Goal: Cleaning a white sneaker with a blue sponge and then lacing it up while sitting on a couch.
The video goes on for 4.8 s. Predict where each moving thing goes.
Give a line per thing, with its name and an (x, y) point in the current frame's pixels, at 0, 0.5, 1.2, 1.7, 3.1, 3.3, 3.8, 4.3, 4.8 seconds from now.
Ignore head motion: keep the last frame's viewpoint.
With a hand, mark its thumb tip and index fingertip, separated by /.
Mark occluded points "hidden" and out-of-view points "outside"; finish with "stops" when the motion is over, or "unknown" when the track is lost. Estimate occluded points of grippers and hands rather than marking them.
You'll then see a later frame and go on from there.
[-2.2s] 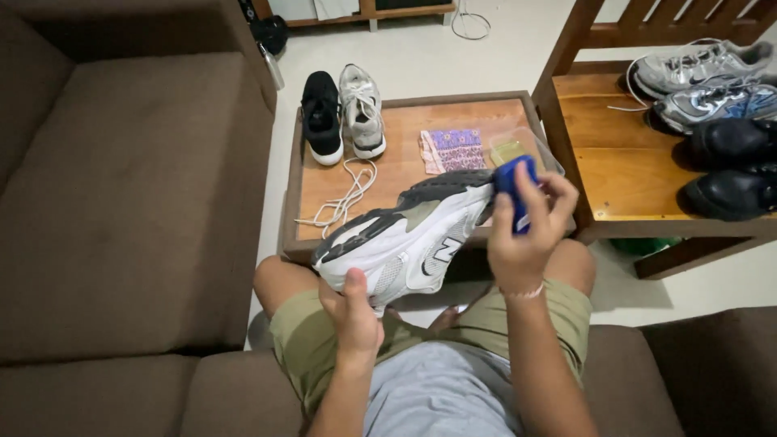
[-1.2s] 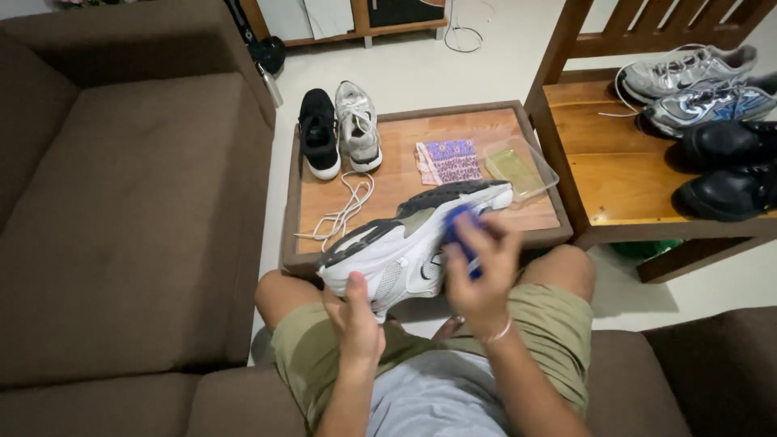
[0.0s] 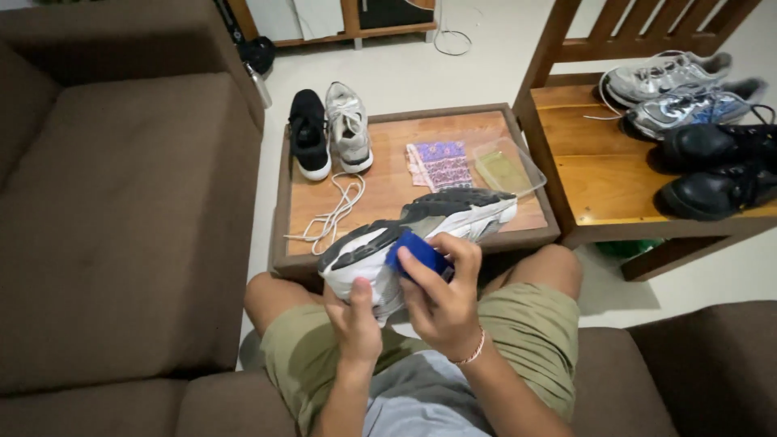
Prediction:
white and grey New Balance sneaker: (407, 240) (385, 217) (409, 167) (413, 165) (400, 174) (391, 172) (400, 174) (403, 174) (393, 174)
blue scrubbing sponge brush: (419, 257) (485, 188) (503, 152) (503, 155) (435, 166) (422, 160) (425, 159) (436, 182) (425, 195)
left hand: (360, 279)/(348, 254) (381, 224)/(348, 202) (414, 153)/(380, 157) (422, 150)/(379, 145) (414, 184)/(380, 156) (412, 183)/(376, 162) (418, 192)/(387, 164) (420, 158)/(376, 154) (412, 163)/(362, 159)
right hand: (409, 275)/(402, 251) (479, 193)/(482, 170) (500, 157)/(500, 144) (501, 161)/(499, 150) (428, 176)/(430, 152) (411, 174)/(411, 149) (416, 174)/(417, 149) (439, 190)/(460, 161) (424, 202)/(435, 177)

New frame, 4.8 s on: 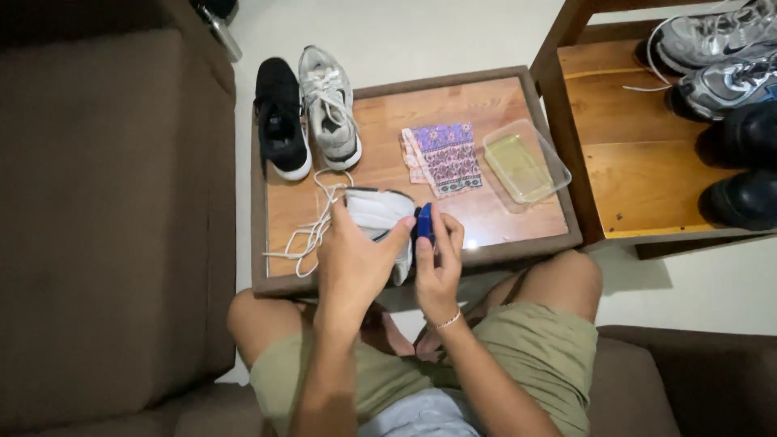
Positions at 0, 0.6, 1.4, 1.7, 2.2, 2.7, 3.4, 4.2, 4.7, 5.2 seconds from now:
white and grey New Balance sneaker: (382, 222) (382, 222) (377, 227) (376, 232) (371, 243) (375, 252) (386, 247) (383, 248) (383, 243) (387, 241)
blue scrubbing sponge brush: (424, 228) (434, 226) (438, 223) (535, 153) (435, 211) (427, 218) (457, 201) (416, 233) (458, 199) (518, 150)
left hand: (407, 216)/(342, 196) (389, 212)/(329, 201) (375, 211)/(324, 203) (372, 219)/(323, 209) (357, 233)/(324, 223) (340, 245)/(326, 253) (340, 250)/(331, 256) (337, 246)/(331, 254) (336, 247)/(329, 257) (331, 258)/(325, 250)
right hand: (423, 238)/(437, 205) (433, 232)/(443, 209) (432, 232)/(442, 208) (526, 155)/(545, 132) (423, 225)/(426, 202) (416, 224)/(413, 201) (445, 203)/(443, 185) (405, 243)/(396, 230) (446, 211)/(439, 191) (516, 157)/(516, 138)

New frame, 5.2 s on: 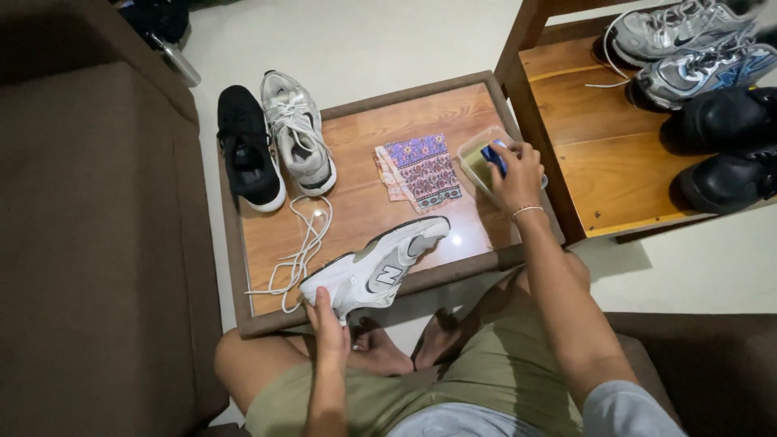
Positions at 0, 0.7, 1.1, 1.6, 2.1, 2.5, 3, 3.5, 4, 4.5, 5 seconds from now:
white and grey New Balance sneaker: (374, 265) (383, 259) (381, 263) (377, 275) (379, 273) (382, 270) (377, 266) (374, 241) (363, 240) (360, 246) (394, 263)
blue scrubbing sponge brush: (494, 159) (378, 288) (374, 285) (394, 261) (426, 231) (444, 214) (496, 154) (495, 154) (497, 157) (427, 247) (425, 219)
left hand: (319, 291)/(311, 281) (386, 304)/(312, 277) (383, 302)/(314, 281) (377, 305)/(320, 285) (371, 302)/(313, 287) (366, 300)/(311, 287) (354, 318)/(303, 294) (351, 309)/(359, 292) (349, 292)/(350, 293) (321, 272)/(330, 295) (360, 270)/(361, 297)
right hand: (493, 165)/(490, 147) (374, 306)/(367, 278) (366, 300)/(353, 277) (385, 273)/(376, 251) (419, 236)/(416, 216) (437, 217)/(436, 200) (491, 160)/(491, 139) (491, 159)/(490, 142) (493, 164)/(492, 144) (418, 257)/(409, 235) (415, 235)/(404, 219)

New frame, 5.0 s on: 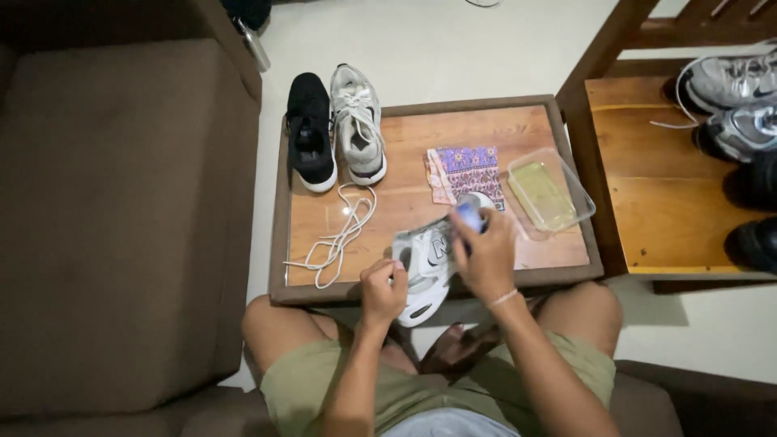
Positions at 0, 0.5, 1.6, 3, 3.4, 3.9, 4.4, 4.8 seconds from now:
white and grey New Balance sneaker: (432, 257) (445, 264) (453, 268) (458, 263) (437, 247) (437, 247) (443, 243) (440, 258)
blue scrubbing sponge brush: (470, 221) (486, 230) (479, 235) (455, 282) (468, 249) (483, 230) (440, 266) (462, 263)
left hand: (399, 257)/(395, 284) (413, 270)/(405, 293) (438, 299)/(427, 287) (407, 261)/(397, 278) (393, 236)/(392, 241) (388, 241)/(391, 248) (388, 243)/(391, 258) (411, 277)/(389, 277)
right hand: (458, 235)/(451, 217) (476, 245)/(465, 224) (473, 251)/(460, 232) (442, 298)/(437, 277) (457, 257)/(453, 236) (469, 238)/(461, 221) (430, 280)/(419, 261) (449, 268)/(449, 246)

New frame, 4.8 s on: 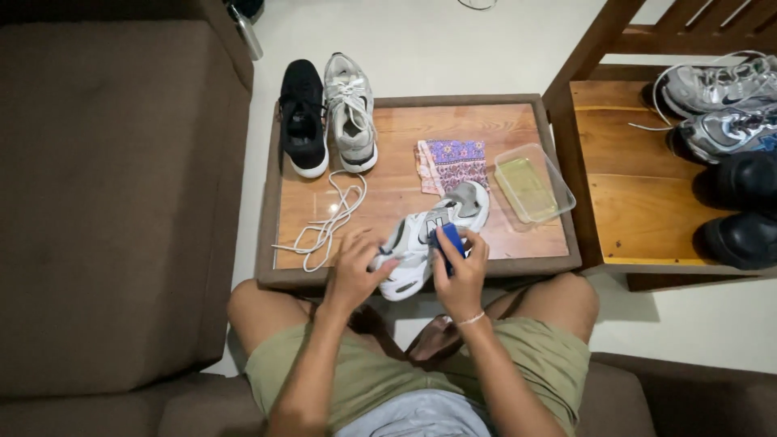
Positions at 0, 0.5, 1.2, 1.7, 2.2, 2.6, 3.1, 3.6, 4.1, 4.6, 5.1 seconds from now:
white and grey New Balance sneaker: (429, 239) (409, 227) (422, 229) (387, 218) (383, 219) (384, 222) (395, 223) (414, 214) (408, 204) (397, 214) (396, 223)
blue scrubbing sponge brush: (449, 245) (451, 264) (464, 257) (434, 232) (421, 233) (427, 237) (439, 235) (446, 238) (441, 220) (430, 233) (432, 247)
left hand: (400, 257)/(378, 257) (387, 254)/(401, 268) (395, 213)/(393, 209) (342, 207)/(344, 222) (347, 198)/(347, 204) (349, 205)/(347, 208) (367, 205)/(343, 213) (396, 214)/(381, 173) (435, 202)/(377, 167) (414, 213)/(356, 177) (400, 212)/(344, 188)
right hand: (437, 251)/(437, 229) (436, 280)/(434, 252) (444, 267)/(453, 251) (422, 246)/(440, 225) (412, 247)/(422, 222) (418, 251)/(429, 227) (429, 248)/(454, 220) (438, 248)/(459, 221) (436, 234)/(461, 201) (426, 243)/(446, 217) (423, 258)/(443, 233)

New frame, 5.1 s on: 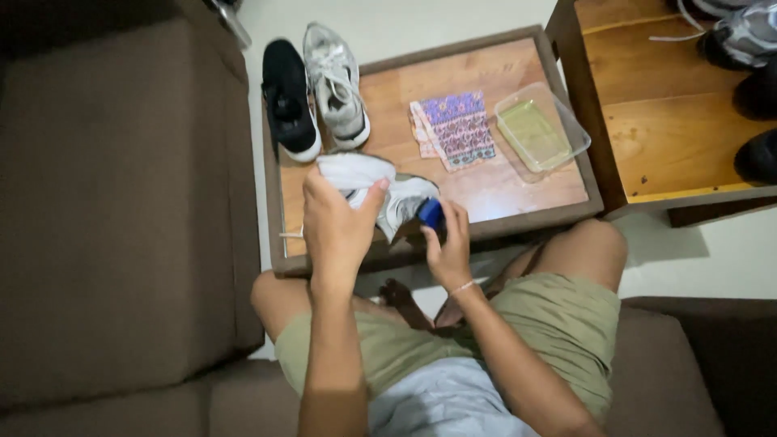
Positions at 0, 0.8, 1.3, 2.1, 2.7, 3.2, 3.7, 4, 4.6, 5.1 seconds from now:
white and grey New Balance sneaker: (379, 194) (390, 211) (391, 211) (400, 195) (396, 205) (392, 202) (393, 203) (397, 200) (390, 201) (361, 217)
blue scrubbing sponge brush: (431, 214) (548, 124) (522, 126) (393, 211) (423, 183) (420, 187) (477, 194) (486, 199) (470, 207) (470, 207)
left hand: (380, 183)/(321, 167) (384, 204)/(325, 195) (339, 202)/(328, 226) (366, 231)/(355, 231) (380, 238)/(360, 238) (378, 235)/(356, 236) (367, 228)/(346, 228) (387, 238)/(362, 237) (418, 250)/(373, 236) (422, 339)/(411, 269)
right hand: (424, 226)/(440, 197) (533, 133)/(567, 104) (508, 142)/(529, 110) (387, 230)/(376, 204) (415, 197)/(407, 176) (418, 202)/(407, 182) (482, 176)/(487, 154) (490, 178)/(489, 166) (438, 234)/(445, 208) (422, 313)/(430, 267)

